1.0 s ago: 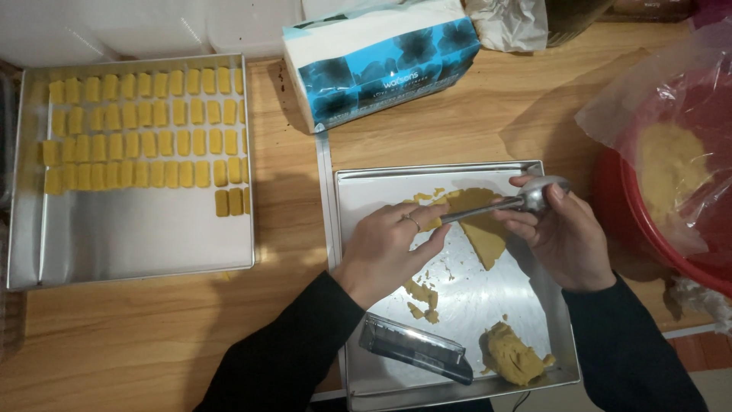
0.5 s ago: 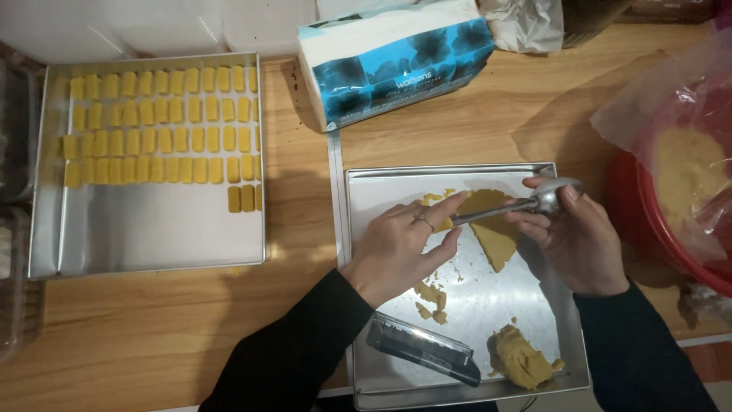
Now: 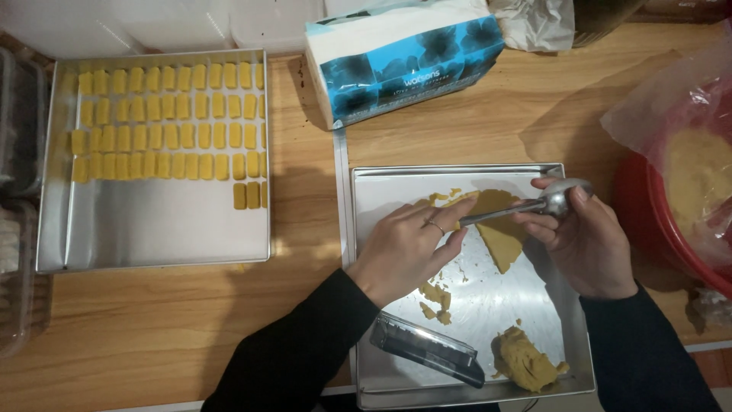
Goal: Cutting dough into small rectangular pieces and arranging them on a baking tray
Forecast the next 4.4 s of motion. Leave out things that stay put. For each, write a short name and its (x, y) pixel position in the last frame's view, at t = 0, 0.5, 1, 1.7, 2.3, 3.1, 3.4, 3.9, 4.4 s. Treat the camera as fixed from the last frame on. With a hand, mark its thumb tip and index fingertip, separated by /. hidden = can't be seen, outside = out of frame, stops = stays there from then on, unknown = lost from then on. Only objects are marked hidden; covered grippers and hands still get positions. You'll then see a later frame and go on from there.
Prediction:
metal spoon: (528, 206) (539, 199) (544, 197) (534, 205) (542, 199) (546, 199) (545, 198) (547, 189) (554, 184)
small rectangular dough piece: (452, 224) (452, 224) (452, 224) (452, 224) (446, 213) (421, 210) (416, 211) (302, 176) (134, 186)
left hand: (462, 230)/(472, 196) (462, 229)/(464, 196) (461, 232)/(456, 186) (469, 240)/(470, 201) (455, 220)/(457, 195) (438, 201)/(444, 189) (442, 204)/(446, 190) (362, 158)/(366, 142) (189, 177)/(170, 163)
right hand: (575, 191)/(535, 181) (597, 182)/(559, 175) (602, 179)/(562, 171) (584, 188)/(549, 178) (616, 179)/(583, 174) (618, 181)/(582, 174) (619, 183)/(590, 173) (587, 192)/(592, 166) (589, 166)/(587, 167)

